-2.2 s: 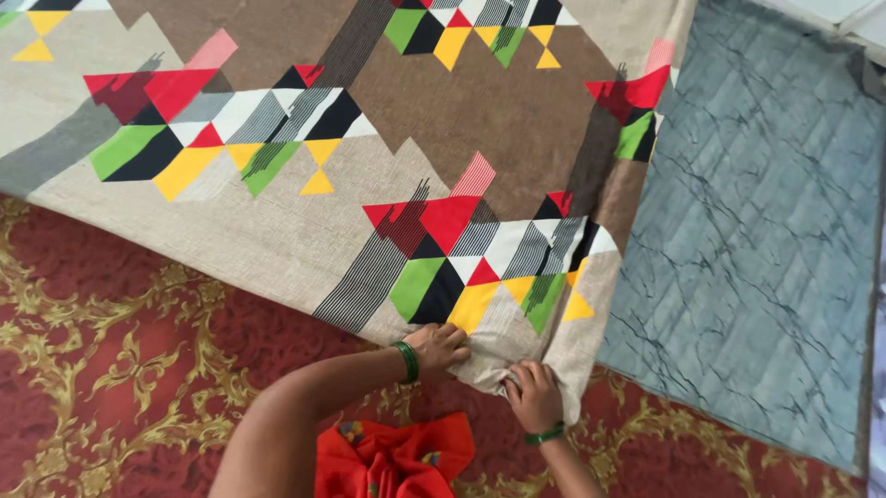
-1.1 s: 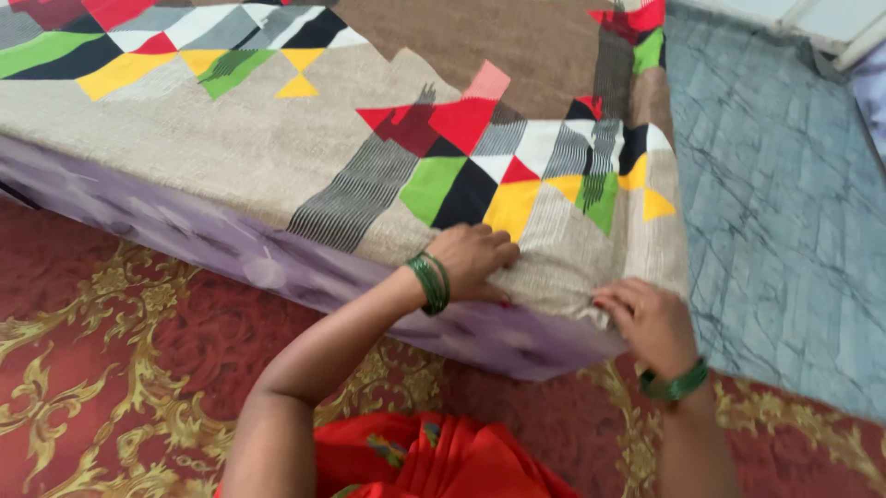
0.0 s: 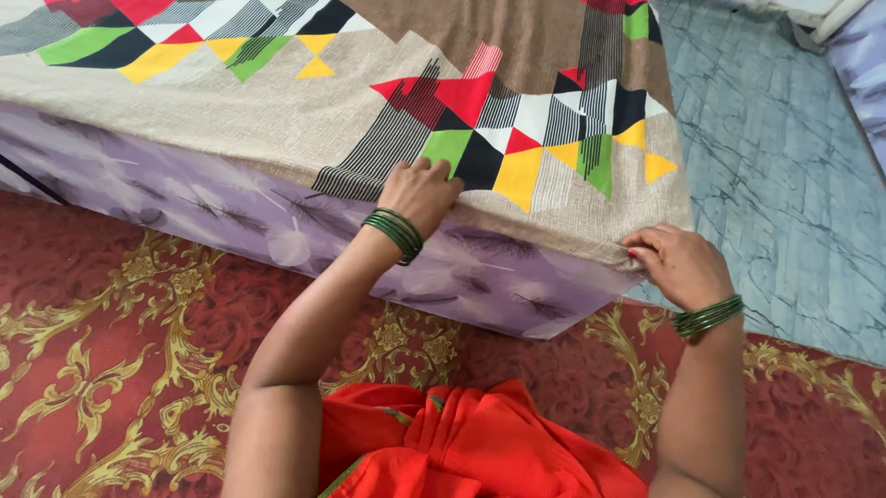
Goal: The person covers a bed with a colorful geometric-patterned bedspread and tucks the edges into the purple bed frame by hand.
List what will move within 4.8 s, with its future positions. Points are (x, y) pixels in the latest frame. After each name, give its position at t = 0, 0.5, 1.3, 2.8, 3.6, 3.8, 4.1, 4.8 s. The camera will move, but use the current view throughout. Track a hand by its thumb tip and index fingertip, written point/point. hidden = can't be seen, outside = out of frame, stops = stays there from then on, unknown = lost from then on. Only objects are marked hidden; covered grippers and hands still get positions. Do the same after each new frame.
geometric-patterned bedspread: (408, 100) (409, 100) (398, 93) (437, 111) (474, 103) (475, 110) (437, 103) (381, 101)
left hand: (448, 198)/(449, 198) (468, 216)/(468, 219) (459, 186)/(464, 184) (481, 206)/(475, 194) (458, 180)/(458, 182) (425, 152)/(434, 148) (353, 153)/(359, 155) (346, 163)/(340, 162)
right hand: (633, 250)/(629, 242) (593, 250)/(591, 240) (639, 259)/(639, 245) (593, 231)/(602, 228) (584, 237)/(586, 232) (586, 242)/(589, 238) (569, 220)/(577, 214) (454, 198)/(462, 194)

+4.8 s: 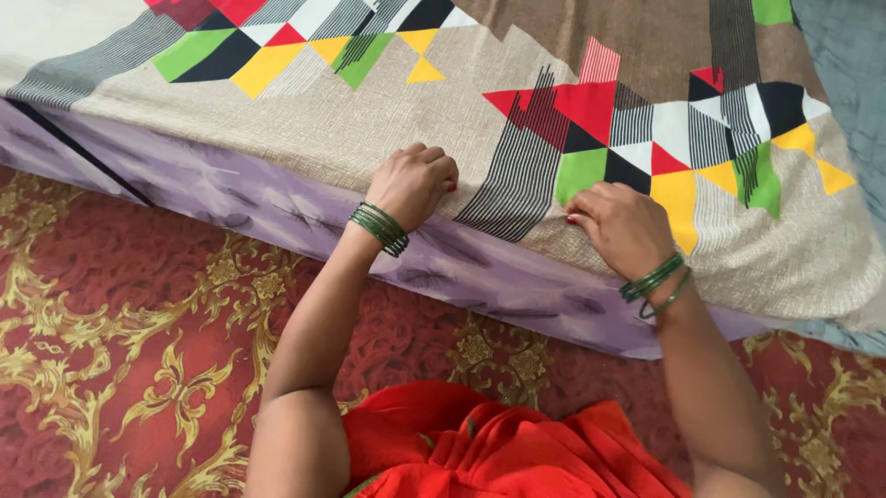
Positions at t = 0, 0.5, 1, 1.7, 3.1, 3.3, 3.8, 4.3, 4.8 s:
geometric-patterned bedspread: (491, 118) (485, 119) (501, 121) (495, 116) (508, 125) (509, 126) (516, 124) (518, 122) (550, 125)
left hand: (452, 183)/(445, 182) (404, 163)/(422, 161) (395, 167)/(403, 166) (387, 171)/(390, 171) (491, 206)/(490, 201) (491, 215)/(488, 211) (587, 240)/(582, 225) (604, 222)/(599, 200) (616, 216)/(627, 205)
right hand: (566, 219)/(574, 214) (563, 221)/(574, 212) (533, 210)/(543, 205) (541, 219)/(547, 214) (627, 243)/(632, 233) (632, 249)/(635, 240) (760, 268)/(758, 252) (753, 259)/(751, 220) (756, 256)/(760, 232)

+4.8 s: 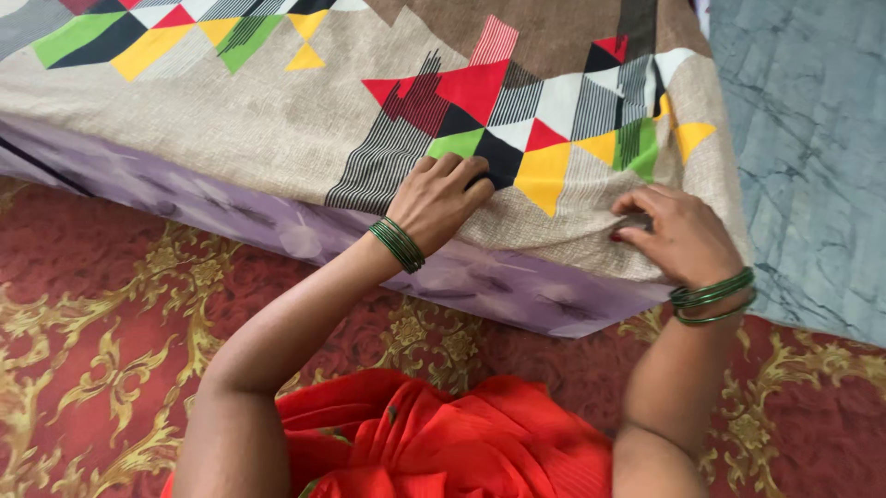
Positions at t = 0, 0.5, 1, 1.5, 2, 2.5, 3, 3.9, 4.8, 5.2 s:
geometric-patterned bedspread: (401, 108) (372, 107) (358, 113) (356, 110) (359, 110) (359, 106) (364, 101) (353, 106) (376, 99) (388, 98)
left hand: (475, 198)/(484, 187) (491, 225)/(486, 203) (471, 208)/(487, 202) (479, 200)/(490, 194) (488, 207)/(495, 159) (476, 179)/(508, 148) (471, 167)/(478, 157) (454, 233)/(478, 207) (462, 216)/(467, 209) (484, 236)/(468, 220)
right hand: (617, 231)/(621, 207) (640, 229)/(639, 218) (671, 256)/(669, 247) (631, 238)/(665, 215) (597, 244)/(634, 175) (610, 217)/(632, 163) (638, 195)/(646, 173) (653, 239)/(635, 221) (549, 241)/(554, 224) (525, 250)/(539, 224)

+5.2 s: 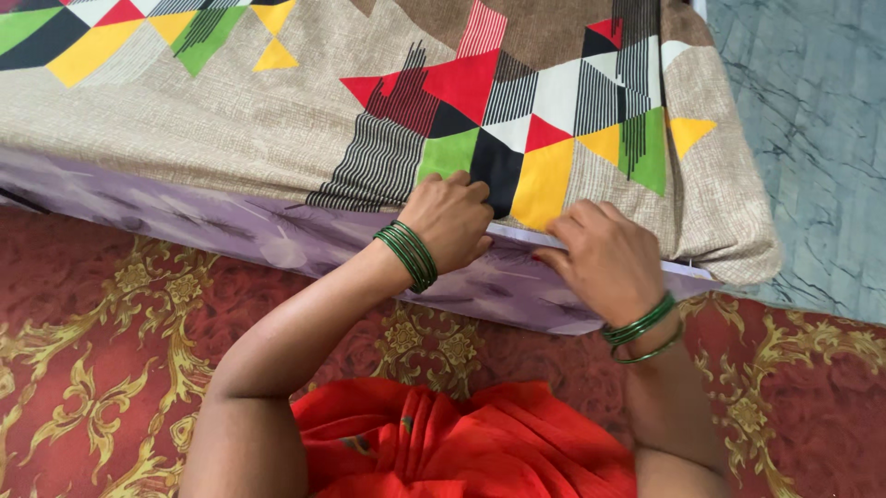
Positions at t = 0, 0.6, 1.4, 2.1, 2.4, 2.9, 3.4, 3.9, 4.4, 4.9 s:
geometric-patterned bedspread: (388, 97) (395, 104) (364, 106) (347, 126) (367, 131) (392, 132) (410, 134) (350, 124) (306, 117) (300, 118)
left hand: (488, 243)/(471, 226) (478, 254)/(473, 230) (333, 208)/(330, 188) (328, 230)/(334, 221) (378, 221)/(388, 218) (422, 204)/(427, 202) (438, 202)/(441, 203) (372, 211)/(375, 194) (296, 207)/(306, 201) (282, 226)/(279, 216)
right hand: (532, 259)/(546, 232) (506, 262)/(519, 243) (495, 253)/(512, 235) (495, 257)/(495, 251) (499, 264)/(507, 247) (530, 242)/(537, 231) (553, 235)/(558, 235) (486, 230)/(493, 220) (401, 235)/(407, 230) (372, 280)/(385, 272)

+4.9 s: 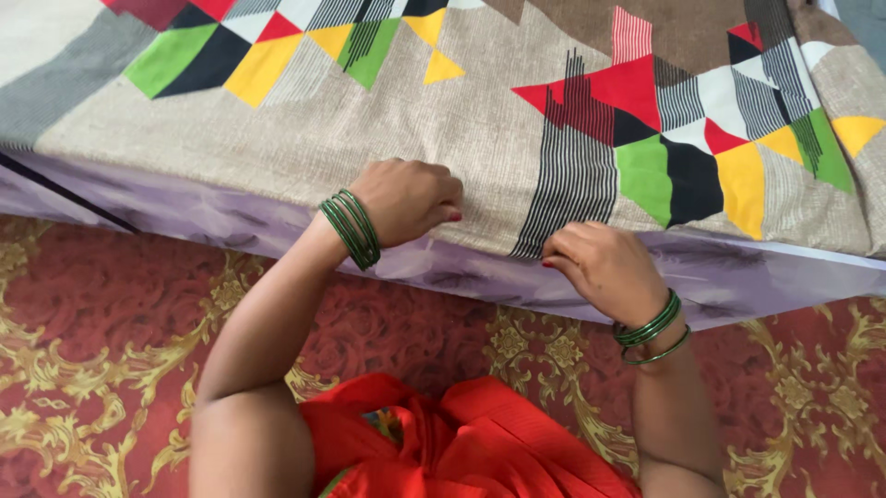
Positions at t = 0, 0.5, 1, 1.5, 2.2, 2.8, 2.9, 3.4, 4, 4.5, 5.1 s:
geometric-patterned bedspread: (478, 111) (475, 114) (495, 108) (496, 111) (495, 87) (488, 87) (485, 88) (486, 93) (490, 92) stops
left hand: (455, 215)/(448, 205) (437, 169)/(433, 162) (455, 173)/(461, 171) (468, 169)/(470, 170) (467, 142)/(478, 128) (502, 220)/(477, 180) (504, 219)/(474, 178) (506, 201)/(485, 178) (511, 220)/(494, 191) (531, 236)/(524, 196) (546, 226)/(530, 198)
right hand: (543, 263)/(554, 255) (553, 251)/(546, 233) (584, 230)/(592, 223) (583, 254)/(591, 243) (538, 216)/(549, 179) (598, 228)/(625, 197) (601, 229)/(636, 202) (653, 239)/(665, 213) (636, 223)/(658, 214) (654, 226)/(686, 215) (631, 223)/(658, 207)

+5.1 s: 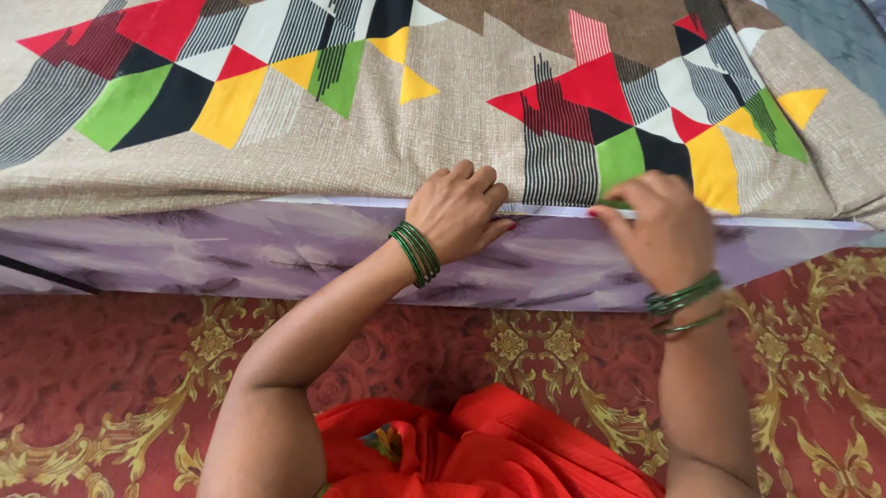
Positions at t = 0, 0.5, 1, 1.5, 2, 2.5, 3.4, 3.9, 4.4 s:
geometric-patterned bedspread: (450, 104) (443, 104) (441, 107) (419, 96) (417, 101) (461, 104) (445, 112) (454, 107) (459, 120)
left hand: (510, 228)/(493, 202) (433, 209)/(405, 180) (422, 209)/(395, 189) (403, 199)/(378, 176) (402, 215)/(377, 197) (445, 203)/(437, 199) (432, 206)/(423, 204) (400, 200)/(394, 199) (371, 199)/(362, 196)
right hand: (588, 217)/(611, 201) (528, 220)/(561, 202) (460, 221)/(476, 196) (443, 220)/(472, 204) (428, 229)/(440, 200) (509, 229)/(532, 214) (473, 235)/(492, 218) (427, 235)/(443, 213) (441, 213)/(448, 205)

